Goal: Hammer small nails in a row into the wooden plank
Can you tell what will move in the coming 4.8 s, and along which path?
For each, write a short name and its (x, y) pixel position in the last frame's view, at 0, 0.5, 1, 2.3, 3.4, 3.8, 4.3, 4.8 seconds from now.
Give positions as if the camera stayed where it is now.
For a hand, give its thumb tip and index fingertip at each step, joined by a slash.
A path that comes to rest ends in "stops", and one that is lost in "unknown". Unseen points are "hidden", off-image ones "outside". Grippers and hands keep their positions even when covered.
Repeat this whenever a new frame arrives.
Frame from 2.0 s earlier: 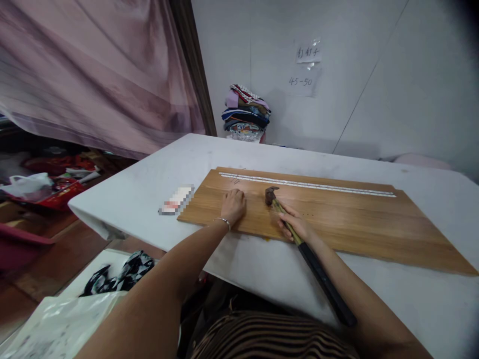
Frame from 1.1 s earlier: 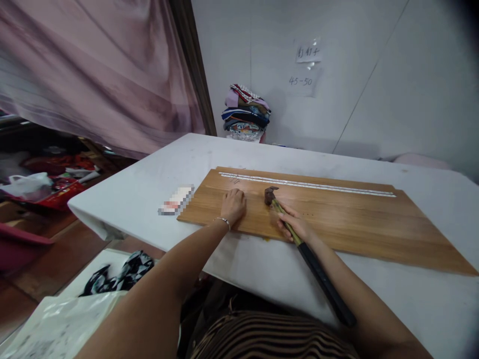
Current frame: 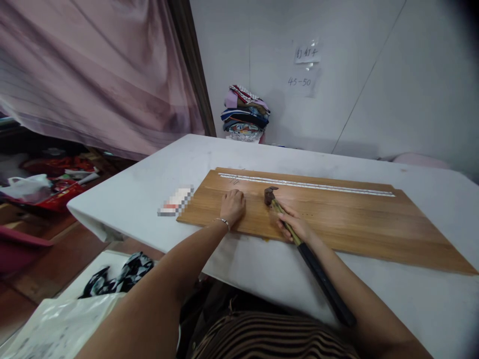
claw hammer with black grip: (303, 249) (303, 249) (303, 249) (303, 249) (305, 247) (308, 240) (254, 223) (211, 242)
left hand: (244, 198)/(244, 199) (244, 198)/(244, 199) (243, 198)/(244, 199) (243, 198)/(244, 199) (243, 195)/(244, 195) (252, 196)/(255, 202) (265, 172)/(267, 189) (239, 193)/(241, 206)
right hand: (276, 215)/(274, 200) (276, 216)/(273, 201) (276, 215)/(274, 201) (276, 215)/(273, 201) (284, 206)/(280, 196) (293, 195)/(286, 188) (255, 188)/(262, 171) (336, 197)/(331, 190)

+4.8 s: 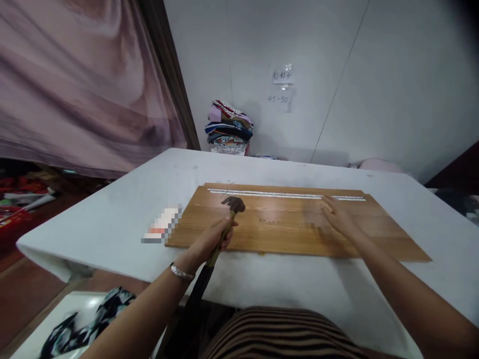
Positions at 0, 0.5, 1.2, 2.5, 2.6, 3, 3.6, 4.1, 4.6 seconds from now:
claw hammer with black grip: (209, 267) (228, 268) (232, 268) stops
left hand: (234, 213)/(236, 225) (250, 215)/(253, 228) (255, 215)/(257, 228) stops
right hand: (320, 206)/(316, 199) (324, 216)/(324, 214) stops

